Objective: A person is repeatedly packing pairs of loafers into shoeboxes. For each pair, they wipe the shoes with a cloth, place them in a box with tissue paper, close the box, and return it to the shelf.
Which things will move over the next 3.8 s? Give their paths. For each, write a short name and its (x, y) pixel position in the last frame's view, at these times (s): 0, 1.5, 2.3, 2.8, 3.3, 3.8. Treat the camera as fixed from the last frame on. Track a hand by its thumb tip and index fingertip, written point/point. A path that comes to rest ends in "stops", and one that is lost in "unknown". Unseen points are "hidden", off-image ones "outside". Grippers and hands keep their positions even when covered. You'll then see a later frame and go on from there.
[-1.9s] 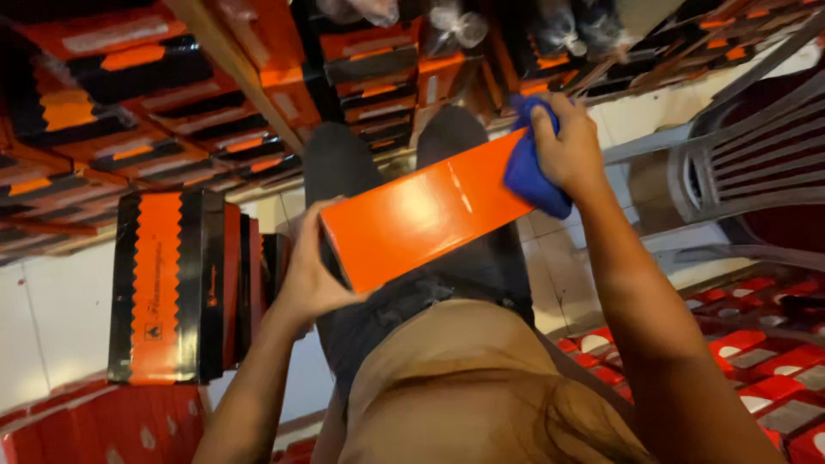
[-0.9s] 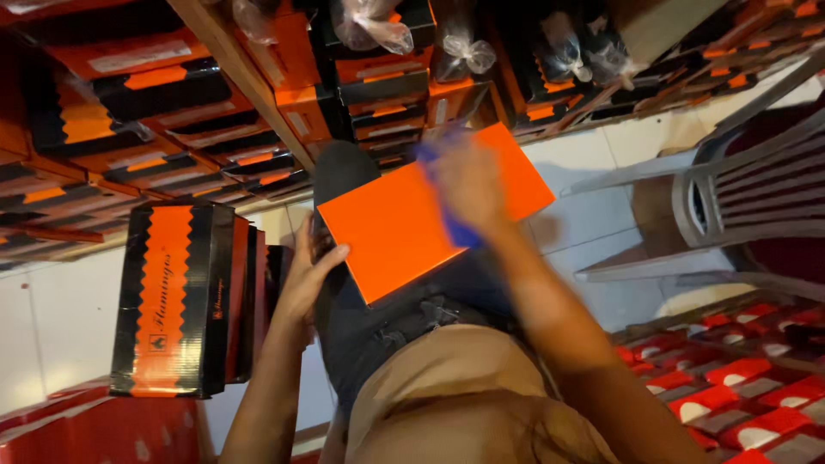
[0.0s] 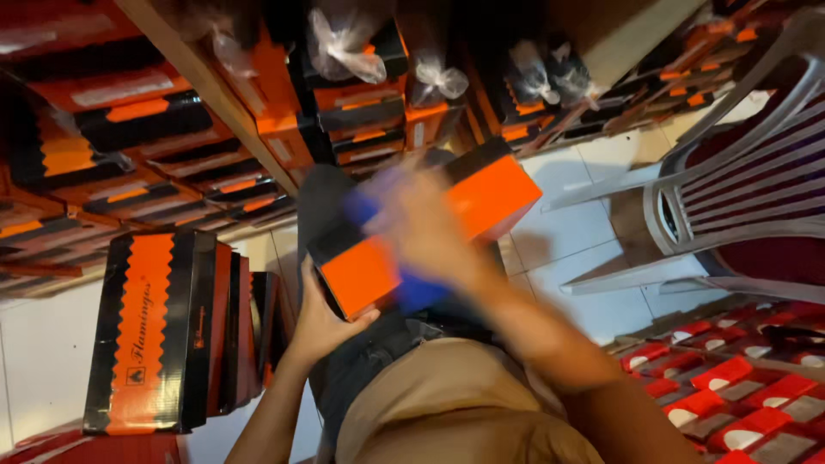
orange and black shoebox: (432, 226) (441, 265) (429, 254) (355, 245) (408, 235) (389, 217)
blue cloth: (393, 245) (605, 209) (509, 211) (469, 218) (530, 229) (516, 242)
left hand: (374, 325)/(314, 255) (430, 337)/(319, 262) (429, 318)/(374, 214) (314, 342)/(265, 274) (337, 360)/(326, 234) (276, 175)/(289, 220)
right hand: (376, 221)/(371, 182) (622, 202)/(652, 134) (528, 242)/(542, 177) (484, 191)/(479, 190) (507, 205)/(526, 203) (497, 211)/(491, 182)

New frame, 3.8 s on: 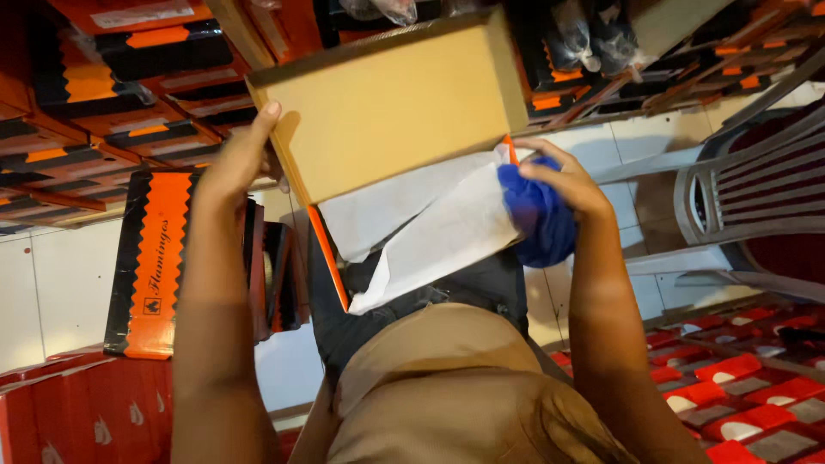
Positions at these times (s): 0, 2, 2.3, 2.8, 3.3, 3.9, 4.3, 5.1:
orange and black shoebox: (410, 174) (421, 174) (426, 146) (419, 157) (413, 153) stops
white tissue paper: (425, 226) (428, 194) (432, 179) (446, 192) (435, 253) (428, 251) (421, 250) (412, 246)
left hand: (300, 116)/(309, 167) (407, 274)/(440, 219) (379, 221)/(372, 180) (384, 245)/(385, 235) (385, 264)/(396, 239) (346, 249)/(339, 245) (336, 257)/(336, 266) (354, 285)/(359, 284)
right hand: (523, 178)/(519, 147) (406, 47)/(436, 40) (511, 173)/(516, 151) (520, 139)/(519, 135) (474, 267)/(471, 259) (502, 240)/(508, 237) (476, 242)/(479, 237) (467, 244)/(469, 233)

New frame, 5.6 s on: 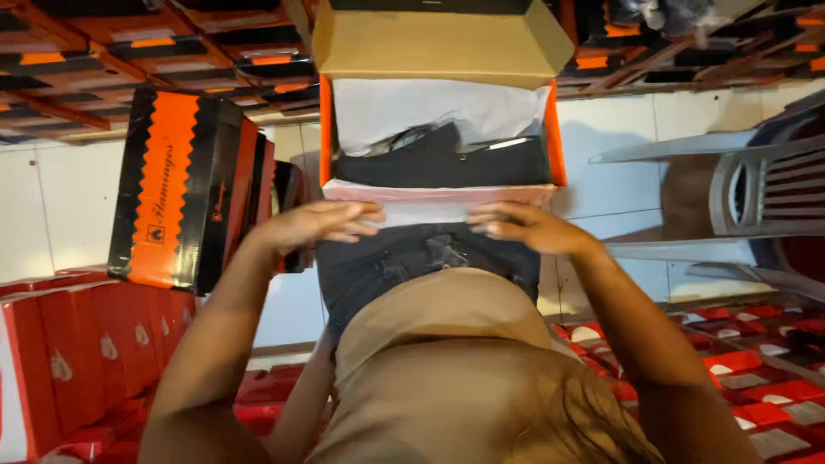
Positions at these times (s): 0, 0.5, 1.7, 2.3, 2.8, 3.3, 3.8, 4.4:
orange and black shoebox: (441, 106) (441, 106) (441, 106) (441, 106) (439, 112) (439, 97) (443, 107) (455, 135)
white tissue paper: (438, 204) (416, 177) (416, 177) (416, 177) (402, 156) (433, 144) (439, 147) (450, 179)
black loafer: (441, 160) (442, 164) (479, 68) (301, 96) (152, 186) (188, 185) (177, 202) (177, 202)
left hand: (361, 213)/(381, 215) (353, 129)/(341, 98) (313, 116)/(335, 48) (223, 179)/(127, 98) (130, 260)/(61, 240) (167, 221)/(109, 167) (365, 161)/(362, 107) (381, 181)/(371, 125)
right hand: (487, 237)/(468, 220) (500, 151)/(504, 139) (548, 150)/(579, 145) (545, 189)/(585, 156) (519, 129)/(517, 138) (492, 160)/(497, 144) (483, 221)/(479, 206) (488, 263)/(484, 254)

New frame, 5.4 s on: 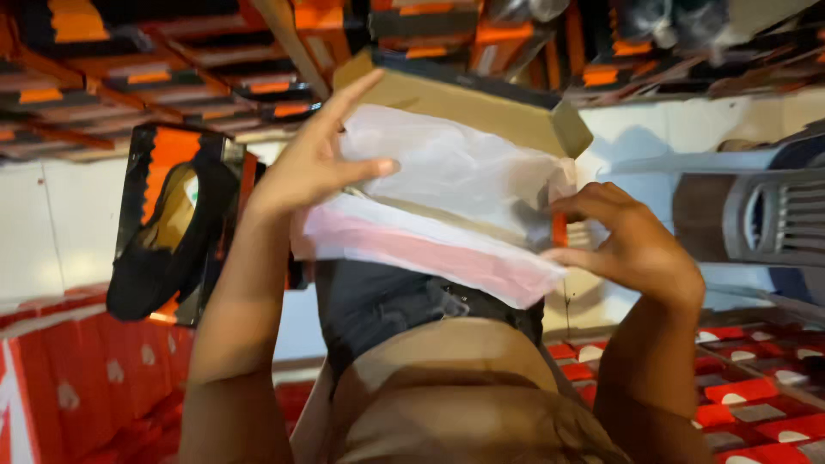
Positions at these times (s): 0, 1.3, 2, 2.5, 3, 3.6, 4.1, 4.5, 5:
orange and black shoebox: (445, 168) (408, 162) (391, 177) (421, 176) (440, 153) (434, 165) (429, 171) (432, 189) (430, 193)
white tissue paper: (438, 200) (320, 251) (300, 259) (357, 234) (428, 184) (426, 167) (442, 48) (427, 207) (427, 207)
black loafer: hidden hidden hidden hidden hidden hidden (438, 159) (431, 162) (425, 172)
small white sachet: hidden (444, 185) (179, 206) stops
left hand: (391, 168)/(381, 80) (338, 146)/(325, 118) (357, 161)/(340, 125) (374, 210)/(393, 190) (361, 165)/(322, 86) (273, 113)/(288, 72) (377, 213)/(385, 184) (386, 245)/(387, 228) (418, 267)/(378, 258)
right hand: (555, 269)/(553, 231) (394, 214)/(374, 193) (94, 235)/(58, 197) unknown

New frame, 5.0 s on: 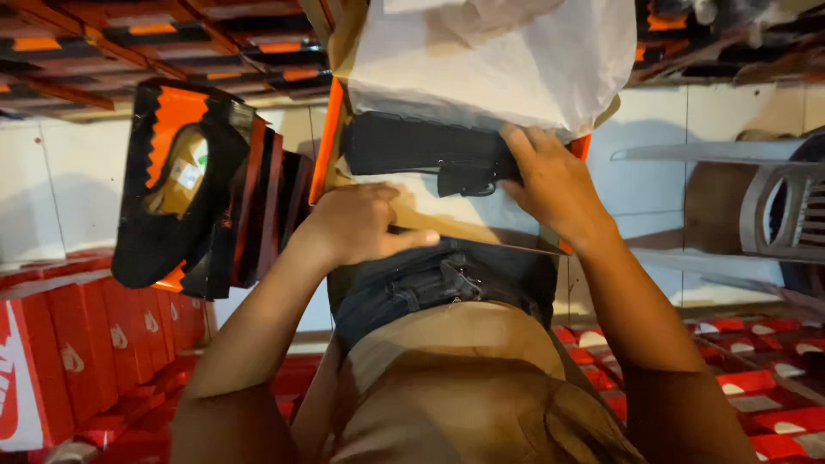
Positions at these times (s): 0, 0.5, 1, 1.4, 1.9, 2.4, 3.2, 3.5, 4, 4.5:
orange and black shoebox: (451, 174) (469, 172) (487, 222) stops
white tissue paper: (490, 64) (490, 64) (490, 64) (490, 64) (490, 64) (490, 64) (490, 64) (490, 64) (463, 173) (465, 152)
black loafer: (445, 152) (524, 111) (511, 117) (502, 122) (496, 117) (493, 116) (493, 154) (492, 158) (506, 105) (597, 86)
small white sachet: hidden (375, 173) (381, 191) hidden hidden hidden hidden (477, 180) (479, 113) (578, 67)
left hand: (437, 251)/(393, 240) (417, 271)/(423, 249) (367, 205)/(392, 179) (388, 184)/(396, 163) (372, 171)/(413, 145) (384, 180)/(417, 169) (407, 213)/(441, 192) (449, 210)/(474, 207) (386, 176)/(391, 177) (373, 188)/(405, 185)
right hand: (510, 195)/(509, 139) (596, 171)/(606, 118) (621, 145)/(604, 123) (603, 148)/(588, 127) (597, 142)/(580, 119) (593, 143)/(574, 121) (576, 161)/(560, 133) (571, 166)/(556, 137) (611, 140)/(594, 115) (701, 140)/(686, 106)

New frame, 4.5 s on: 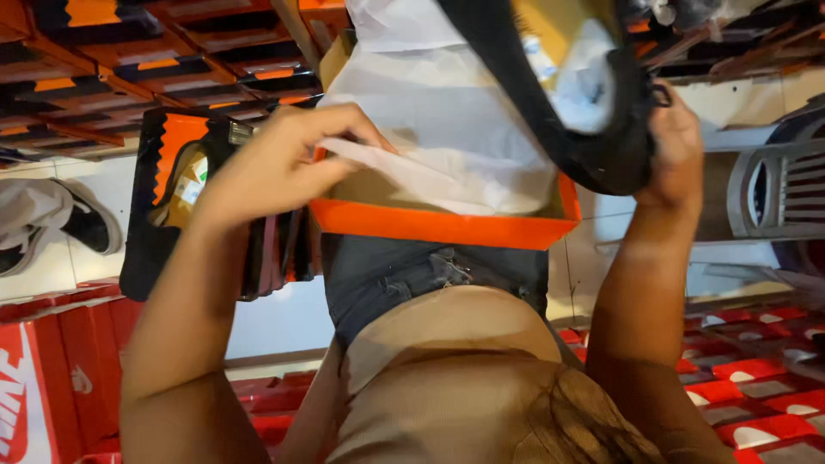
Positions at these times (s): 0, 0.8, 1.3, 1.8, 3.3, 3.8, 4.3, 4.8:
white tissue paper: (432, 129) (391, 186) (420, 160) (415, 139) (436, 136) (418, 137) (417, 130) (414, 127)
black loafer: (561, 77) (529, 91) (518, 60) outside hidden hidden hidden hidden
small white sachet: (539, 59) (563, 92) hidden hidden hidden hidden hidden hidden
left hand: (354, 171)/(383, 167) (244, 322)/(354, 251) (417, 235)/(426, 226) (426, 232)/(435, 218) (337, 166)/(340, 166) (329, 196)/(325, 171) (344, 187)/(346, 158) (332, 182)/(335, 168)
right hand: (659, 116)/(644, 88) (616, 129)/(602, 106) (610, 102)/(595, 92) outside (579, 226)/(583, 219) (525, 235)/(534, 206) (538, 189)/(543, 182) (555, 159)/(562, 174)

